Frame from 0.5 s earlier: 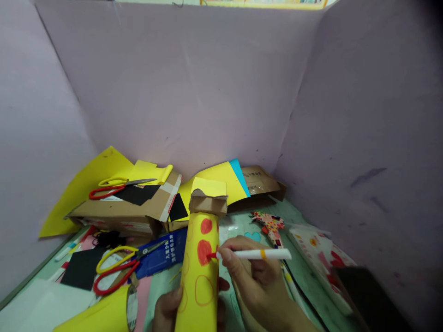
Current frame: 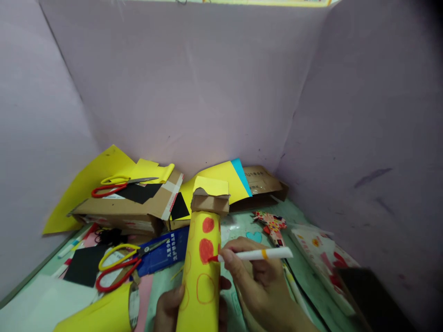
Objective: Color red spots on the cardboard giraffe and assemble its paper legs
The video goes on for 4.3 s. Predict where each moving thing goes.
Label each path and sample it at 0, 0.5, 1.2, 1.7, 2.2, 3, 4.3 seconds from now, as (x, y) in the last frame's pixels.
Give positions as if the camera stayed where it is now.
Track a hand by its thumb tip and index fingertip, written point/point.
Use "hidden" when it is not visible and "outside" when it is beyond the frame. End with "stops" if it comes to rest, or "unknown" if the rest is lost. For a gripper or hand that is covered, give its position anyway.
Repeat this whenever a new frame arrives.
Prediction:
white marker with red tip: (251, 255) (268, 260) (274, 313) (261, 316) (266, 307) (261, 306) (268, 306)
left hand: (196, 282)/(212, 272) (193, 281)/(219, 280) (195, 293)/(221, 289) (196, 294)/(218, 290) (196, 292)/(219, 292) (197, 293)/(219, 294) (195, 299)/(208, 313)
right hand: (225, 252)/(222, 257) (236, 254)/(229, 263) (238, 297)/(229, 302) (228, 307)/(218, 300) (230, 302)/(221, 300) (232, 300)/(222, 292) (234, 294)/(224, 295)

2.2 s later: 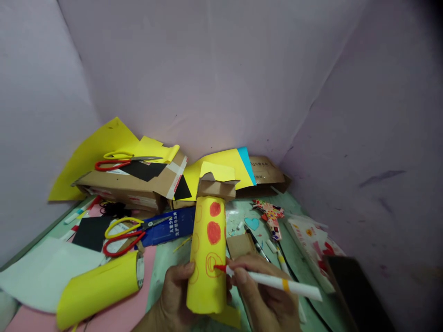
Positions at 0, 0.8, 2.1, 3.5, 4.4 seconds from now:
left hand: (199, 264)/(222, 265) (201, 265)/(221, 267) (200, 269)/(212, 281) (196, 266)/(219, 264) (197, 265)/(222, 264)
right hand: (233, 274)/(226, 272) (234, 273)/(226, 266) (237, 268)/(228, 268) (235, 270)/(228, 265) (242, 265)/(234, 266)

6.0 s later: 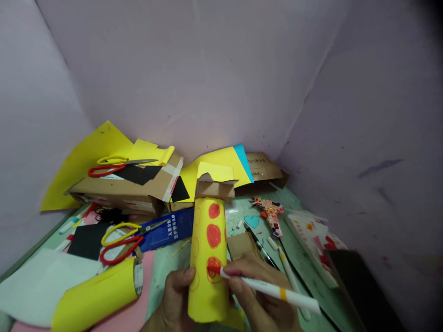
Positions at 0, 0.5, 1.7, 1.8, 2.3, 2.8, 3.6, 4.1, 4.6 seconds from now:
right hand: (231, 280)/(224, 276) (231, 283)/(224, 282) (230, 283)/(223, 281) (233, 281)/(225, 281) (236, 279)/(226, 277) (236, 274)/(227, 268) (237, 277)/(229, 275) (239, 270)/(231, 266) (239, 270)/(231, 269)

